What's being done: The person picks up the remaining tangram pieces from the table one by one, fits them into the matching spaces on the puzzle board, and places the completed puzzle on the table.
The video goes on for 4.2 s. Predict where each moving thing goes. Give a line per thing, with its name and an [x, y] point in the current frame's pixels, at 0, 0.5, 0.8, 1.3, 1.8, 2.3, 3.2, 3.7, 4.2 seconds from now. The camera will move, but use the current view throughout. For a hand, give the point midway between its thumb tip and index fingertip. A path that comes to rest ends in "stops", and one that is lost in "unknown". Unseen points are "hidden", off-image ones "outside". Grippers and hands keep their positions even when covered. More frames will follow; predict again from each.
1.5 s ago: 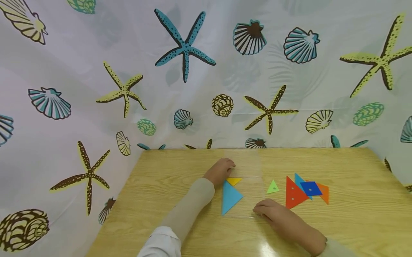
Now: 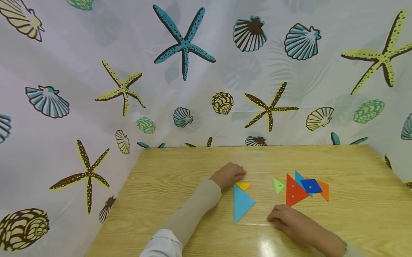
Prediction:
large red triangle: [294, 191] [294, 191] [294, 191] [294, 191] [294, 191] [296, 192] [299, 196] [301, 198] [305, 205]
right hand: [268, 219] [274, 221] [274, 218] [300, 196] [314, 192] [294, 191] [295, 194] [297, 194] [301, 195]

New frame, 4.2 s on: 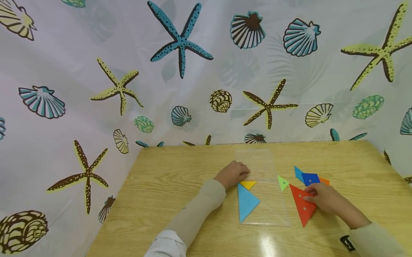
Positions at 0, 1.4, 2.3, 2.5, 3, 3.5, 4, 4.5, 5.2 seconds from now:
large red triangle: [304, 203] [300, 196] [285, 193] [282, 197] [282, 204] [274, 215] [268, 220] [263, 223] [265, 219]
right hand: [300, 192] [298, 182] [291, 186] [288, 191] [283, 202] [280, 208] [275, 211] [271, 214] [270, 210]

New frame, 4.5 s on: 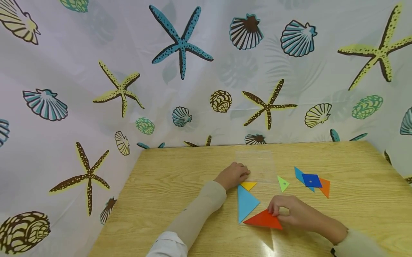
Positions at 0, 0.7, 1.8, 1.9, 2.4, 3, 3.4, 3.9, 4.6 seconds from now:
right hand: [272, 211] [272, 208] [264, 220] [264, 220] [265, 217] [265, 216] [265, 215] stops

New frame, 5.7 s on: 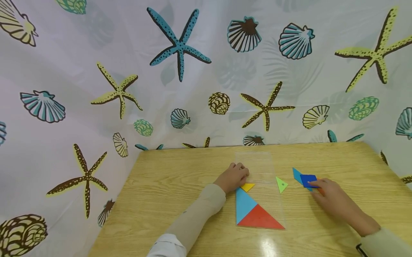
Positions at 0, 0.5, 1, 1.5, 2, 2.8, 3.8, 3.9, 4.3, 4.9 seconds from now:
light blue parallelogram: [300, 178] [300, 178] [297, 175] [297, 174] [294, 175] [290, 178] [287, 189] [286, 191] [281, 197] [277, 200]
dark blue square: [309, 181] [310, 181] [304, 178] hidden hidden hidden hidden hidden [318, 197] [318, 197]
right hand: [306, 187] [303, 180] [293, 173] [291, 172] [289, 174] [284, 174] [278, 177] [276, 178] [274, 181] [273, 180]

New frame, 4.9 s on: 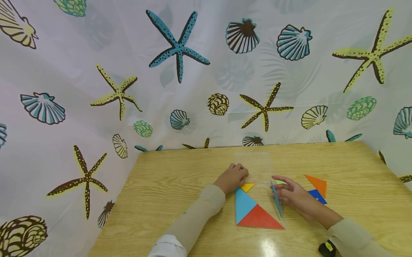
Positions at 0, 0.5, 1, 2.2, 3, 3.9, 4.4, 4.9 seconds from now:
light blue parallelogram: [276, 200] [277, 203] [281, 206] [277, 206] [276, 210] stops
right hand: [272, 181] [272, 184] [272, 187] [270, 189] [268, 193] [262, 200] [266, 208] [267, 204]

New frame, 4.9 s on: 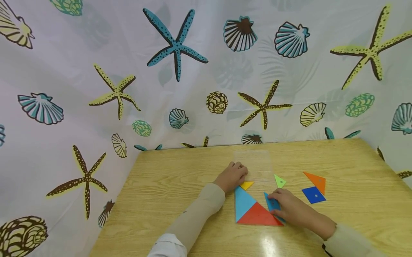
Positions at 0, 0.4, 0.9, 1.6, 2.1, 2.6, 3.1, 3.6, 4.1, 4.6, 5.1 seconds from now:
right hand: [266, 202] [265, 198] [265, 199] [267, 201] [267, 202] [266, 201] [281, 189] [302, 189] [306, 191] [307, 192] [305, 195]

